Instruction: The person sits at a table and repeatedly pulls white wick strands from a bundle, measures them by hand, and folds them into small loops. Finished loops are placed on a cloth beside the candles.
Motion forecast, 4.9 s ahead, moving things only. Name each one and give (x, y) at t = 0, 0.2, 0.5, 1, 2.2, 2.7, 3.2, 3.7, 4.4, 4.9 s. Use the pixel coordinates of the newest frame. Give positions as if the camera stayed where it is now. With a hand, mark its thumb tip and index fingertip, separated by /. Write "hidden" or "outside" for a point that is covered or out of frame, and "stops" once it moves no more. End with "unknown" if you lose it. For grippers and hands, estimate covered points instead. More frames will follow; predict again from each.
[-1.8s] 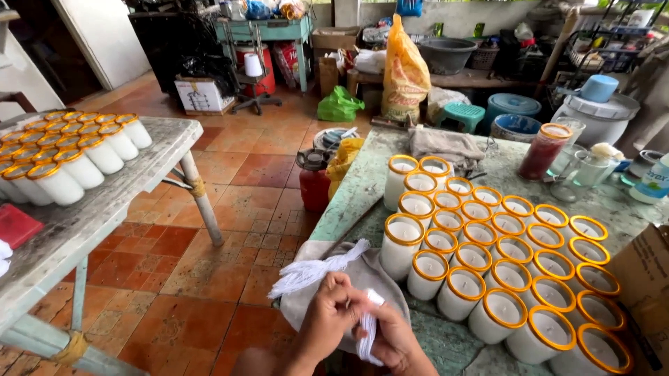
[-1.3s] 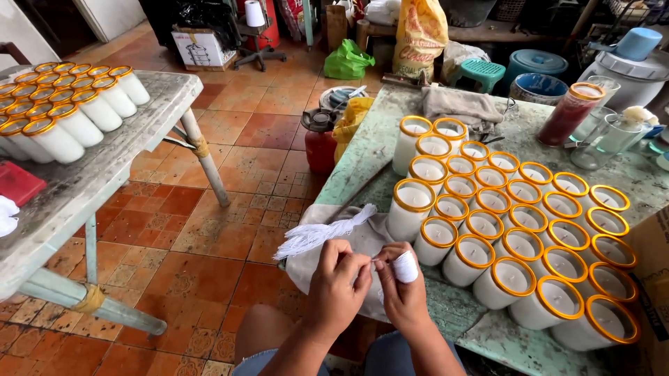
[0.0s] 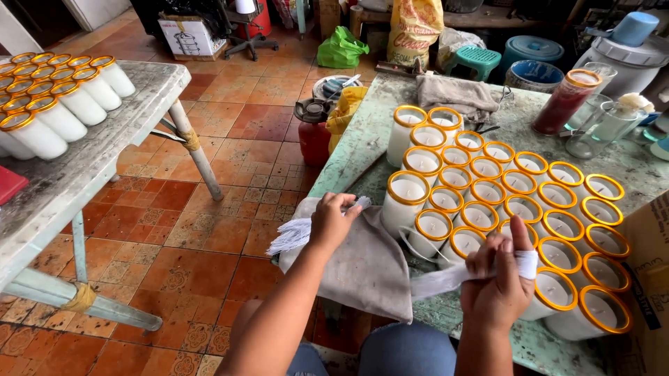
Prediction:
twisted bundle of white wick strands: (306, 227) (310, 223) (337, 221) (354, 247) (321, 238) stops
bunch of white wick loops: (486, 272) (476, 257) (421, 260) (413, 260) (401, 257) (437, 306) (440, 313) (440, 313) (470, 278) (422, 271)
left hand: (360, 207)/(353, 199) (357, 217)/(351, 212) (348, 227)/(349, 214) (357, 258)/(360, 246) (362, 239)/(380, 224) (346, 255)/(336, 263) (330, 253)/(331, 253) (325, 259)/(324, 260) (340, 259)/(331, 253) (386, 270)/(386, 270)
right hand: (506, 243)/(517, 219) (452, 246)/(477, 210) (401, 243)/(396, 241) (381, 252)/(383, 249) (375, 259)/(371, 267) (451, 274)/(447, 271) (461, 287)/(459, 283) (458, 284)/(455, 284) (442, 269)/(454, 258) (389, 268)/(390, 270)

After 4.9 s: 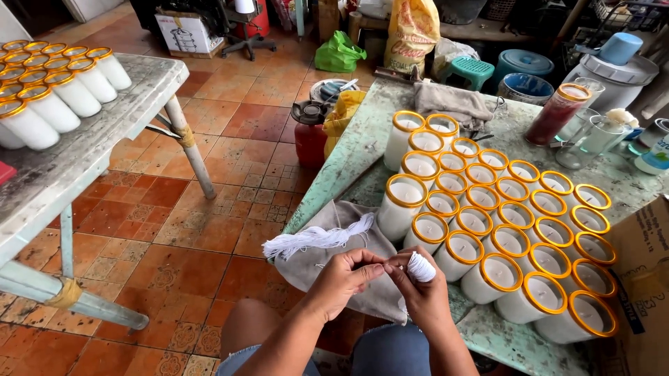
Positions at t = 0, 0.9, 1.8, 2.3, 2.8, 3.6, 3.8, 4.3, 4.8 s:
twisted bundle of white wick strands: (317, 237) (317, 237) (317, 237) (317, 237) (313, 238) (358, 260) (350, 261) (360, 262) (361, 264)
bunch of white wick loops: (419, 269) (416, 272) (403, 292) (416, 269) (404, 274) (388, 282) (387, 285) (389, 283) (389, 280)
left hand: (384, 268)/(384, 268) (381, 266)/(382, 265) (388, 265)/(389, 260) (394, 277)/(396, 283) (369, 239)/(356, 211) (340, 233)/(335, 225) (312, 202)/(314, 202) (337, 227)/(336, 223) (314, 227)/(323, 219)
right hand: (388, 266)/(388, 268) (393, 262)/(393, 263) (402, 297)/(400, 300) (393, 278)/(404, 227) unknown

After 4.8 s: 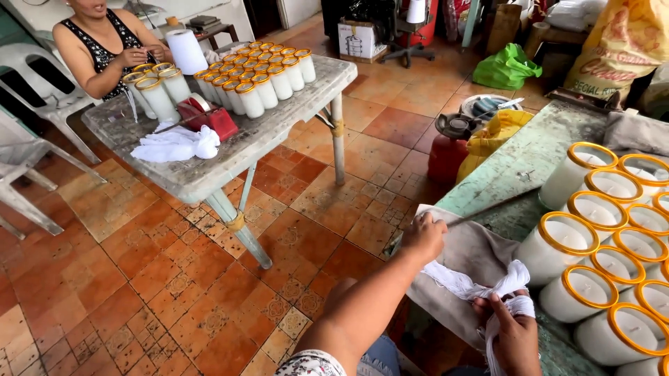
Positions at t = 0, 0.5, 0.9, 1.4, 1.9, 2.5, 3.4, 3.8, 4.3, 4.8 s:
twisted bundle of white wick strands: (476, 288) (498, 263) (460, 226) (468, 245) (489, 269) (422, 210) (453, 231) stops
bunch of white wick loops: (504, 319) (504, 302) (539, 277) (539, 285) (541, 289) outside (539, 371) stops
left hand: (433, 236)/(444, 231) (508, 283)/(488, 279) (478, 221)/(486, 217) (481, 246)/(485, 250) (501, 288)/(490, 286) (438, 211)/(432, 195) (439, 254)/(436, 258) (436, 250)/(438, 252) (430, 246)/(438, 250) (439, 259)/(441, 257)
right hand: (494, 295)/(504, 289) (488, 280)/(488, 274) (517, 247)/(535, 230) (517, 254)/(518, 251) (501, 262)/(503, 259) outside (577, 342)/(574, 346) (583, 352)/(580, 355) stops

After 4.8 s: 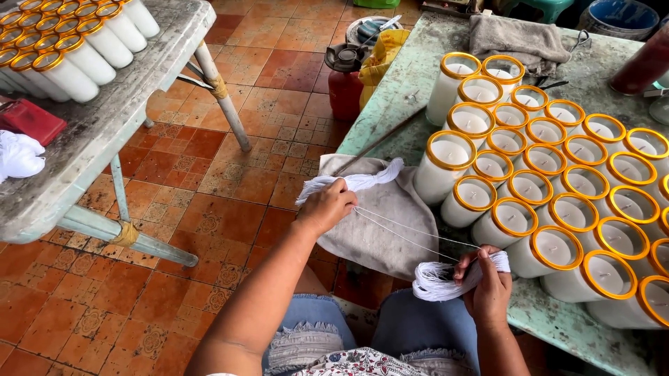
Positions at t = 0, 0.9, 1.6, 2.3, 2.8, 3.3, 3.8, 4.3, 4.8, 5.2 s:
twisted bundle of white wick strands: (352, 182) (352, 182) (352, 182) (352, 182) (352, 182) (352, 182) (352, 182) (339, 180) (349, 207) (351, 211)
bunch of white wick loops: (454, 280) (445, 233) (442, 224) (420, 233) (427, 237) (416, 243) (461, 249) (495, 232) (428, 230) (424, 228)
left hand: (351, 206)/(352, 204) (372, 191)/(378, 192) (396, 215)/(395, 213) (385, 212)/(385, 208) (393, 221)/(391, 220) (398, 220)/(398, 214) (399, 204)/(398, 197) (379, 180)/(377, 170) (361, 206)/(366, 196) (369, 209)/(375, 203)
right hand: (482, 251)/(479, 254) (416, 224)/(418, 221) (416, 210)/(416, 210) (396, 218)/(393, 222) (401, 220)/(401, 220) (431, 213)/(424, 226) (483, 231)/(485, 224) (481, 213)/(487, 192) (393, 219)/(394, 216) (387, 220)/(392, 222)

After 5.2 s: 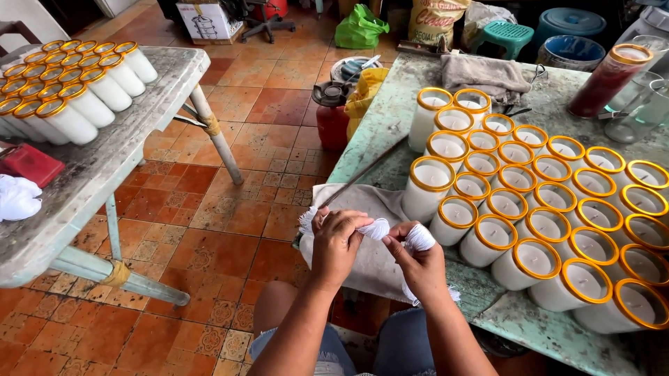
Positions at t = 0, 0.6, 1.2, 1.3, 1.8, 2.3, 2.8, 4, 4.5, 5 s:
twisted bundle of white wick strands: (353, 225) (320, 211) (345, 214) stops
bunch of white wick loops: (418, 242) (453, 265) (445, 248) (430, 246) (453, 295) (470, 300) (470, 302) (481, 231) (434, 235) (389, 267)
left hand: (367, 228)/(372, 222) (314, 212)/(318, 202) (393, 207)/(398, 187) (416, 234)/(430, 212) (369, 239)/(368, 249) (352, 227)/(355, 228) (363, 246)/(360, 247) (331, 240)/(330, 238) (389, 232)/(393, 224) (399, 248)/(399, 243)
right hand: (384, 237)/(388, 239) (486, 232)/(484, 226) (420, 251)/(417, 250) (409, 250)/(407, 256) (463, 263)/(461, 267) (492, 275)/(488, 279) (488, 277)/(485, 279) (449, 210)/(486, 182) (392, 233)/(416, 192) (380, 241)/(374, 245)

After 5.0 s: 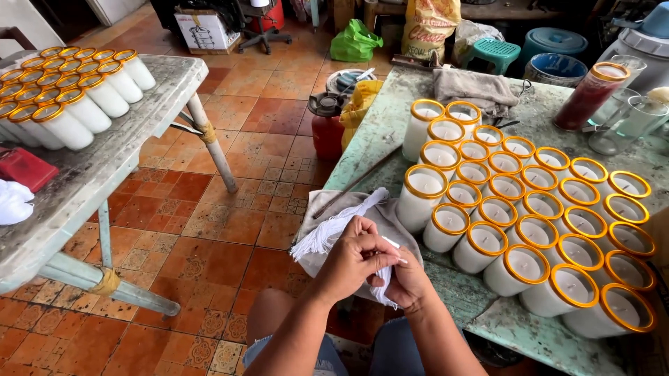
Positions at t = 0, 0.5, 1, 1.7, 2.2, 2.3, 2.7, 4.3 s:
twisted bundle of white wick strands: (337, 223) (337, 223) (337, 223) (337, 223) (334, 222) (349, 217) (359, 225) (368, 232)
bunch of white wick loops: (385, 274) (414, 245) (418, 247) (445, 254) (459, 250) (448, 248) (428, 252) (433, 254)
left hand: (395, 254)/(394, 249) (378, 235)/(377, 231) (388, 239)/(385, 239) (376, 214)/(375, 212) (372, 209)/(367, 202) (367, 214)/(363, 208) (363, 227)/(360, 220) (370, 233)/(370, 224)
right hand: (376, 247)/(369, 251) (389, 236)/(388, 236) (396, 236)/(395, 239) (457, 239)/(452, 229) (448, 225)/(460, 200) (434, 224)/(432, 215) (408, 226)/(407, 222) (403, 232)/(408, 231)

